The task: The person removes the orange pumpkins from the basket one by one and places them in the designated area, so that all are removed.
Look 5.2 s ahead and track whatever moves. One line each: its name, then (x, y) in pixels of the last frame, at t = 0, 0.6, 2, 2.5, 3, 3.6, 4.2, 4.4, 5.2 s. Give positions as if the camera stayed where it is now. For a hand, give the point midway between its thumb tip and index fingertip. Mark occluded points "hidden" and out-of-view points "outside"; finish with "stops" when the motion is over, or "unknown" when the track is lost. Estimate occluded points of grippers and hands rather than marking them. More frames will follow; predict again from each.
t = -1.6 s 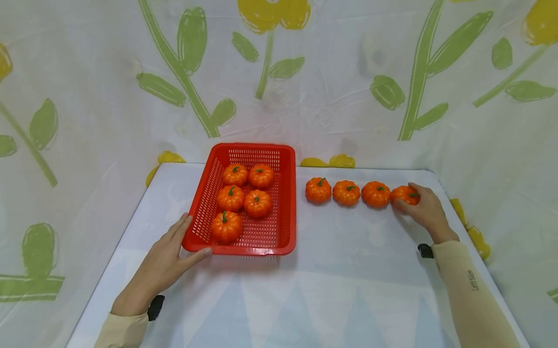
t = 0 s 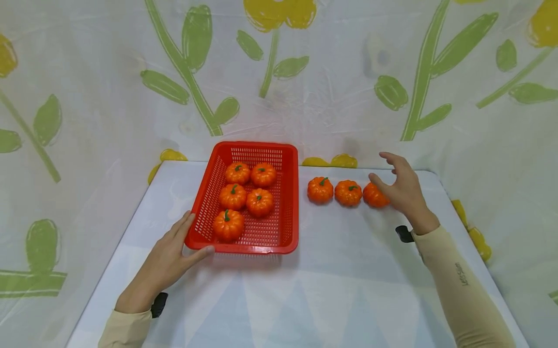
small orange pumpkin: (259, 202) (259, 202) (257, 201) (258, 203) (258, 201) (268, 177) (314, 179) (321, 186) (320, 210)
right hand: (374, 166) (297, 185) (249, 200) (252, 205) (251, 202) (266, 179) (309, 179) (316, 186) (315, 212)

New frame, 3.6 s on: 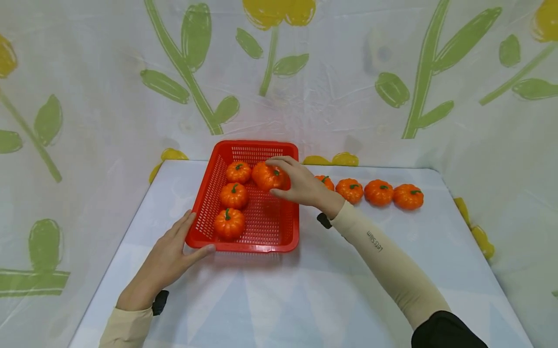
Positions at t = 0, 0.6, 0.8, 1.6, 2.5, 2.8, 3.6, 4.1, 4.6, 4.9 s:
small orange pumpkin: (268, 175) (315, 177) (321, 184) (321, 209) (319, 214) stops
right hand: (266, 178) (310, 178) (316, 185) (316, 211) (312, 215) (316, 207) (272, 186) (228, 189) (218, 214) (219, 221)

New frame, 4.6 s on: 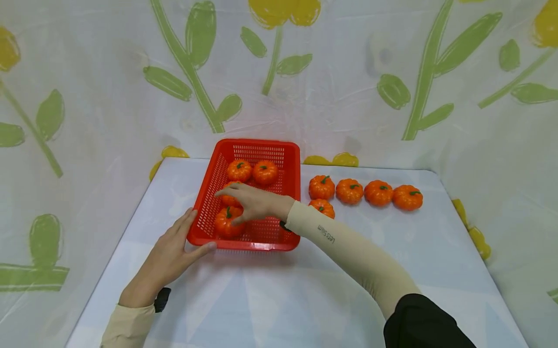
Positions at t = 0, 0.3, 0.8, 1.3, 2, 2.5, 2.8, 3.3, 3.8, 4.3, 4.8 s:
small orange pumpkin: (229, 222) (229, 223) (227, 223) (227, 224) (231, 208) (251, 194) (270, 184) (306, 185) (340, 195) (354, 206) (353, 214)
right hand: (220, 211) (221, 219) (222, 227) (221, 229) (224, 212) (245, 198) (265, 189) (303, 190) (334, 199) (351, 211) (349, 218)

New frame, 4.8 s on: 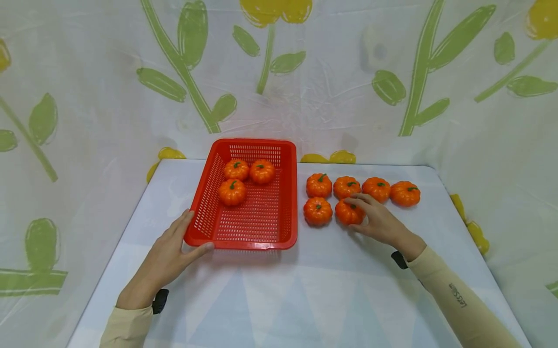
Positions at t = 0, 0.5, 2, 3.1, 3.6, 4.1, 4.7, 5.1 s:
right hand: (346, 216) (345, 218) (308, 204) (225, 163) (221, 168) (224, 181) (225, 191) (226, 192)

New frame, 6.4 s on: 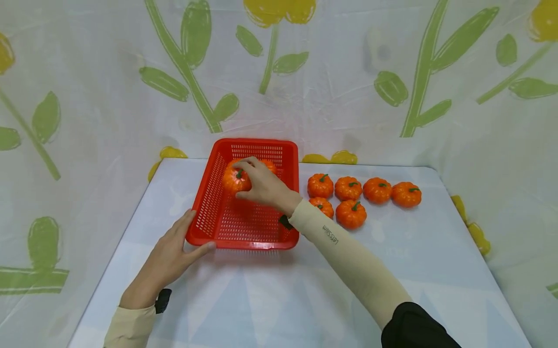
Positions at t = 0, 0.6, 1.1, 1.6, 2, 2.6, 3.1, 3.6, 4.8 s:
small orange pumpkin: (237, 179) (255, 174) (285, 169) (324, 170) (355, 177) (381, 193) (386, 207) (383, 213) (382, 215)
right hand: (232, 182) (251, 175) (280, 172) (322, 172) (354, 180) (381, 197) (385, 209) (384, 215) (383, 216)

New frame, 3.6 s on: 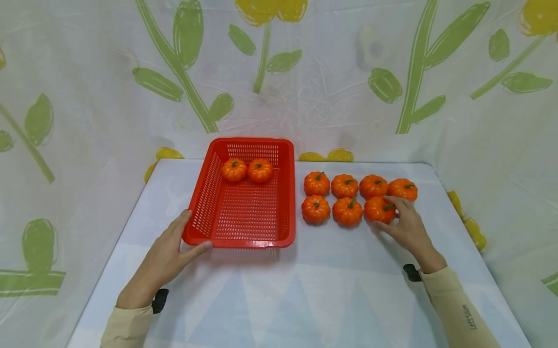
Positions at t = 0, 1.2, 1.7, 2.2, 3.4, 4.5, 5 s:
right hand: (380, 212) (379, 213) (378, 207) (361, 195) (278, 180) (250, 160) (250, 164)

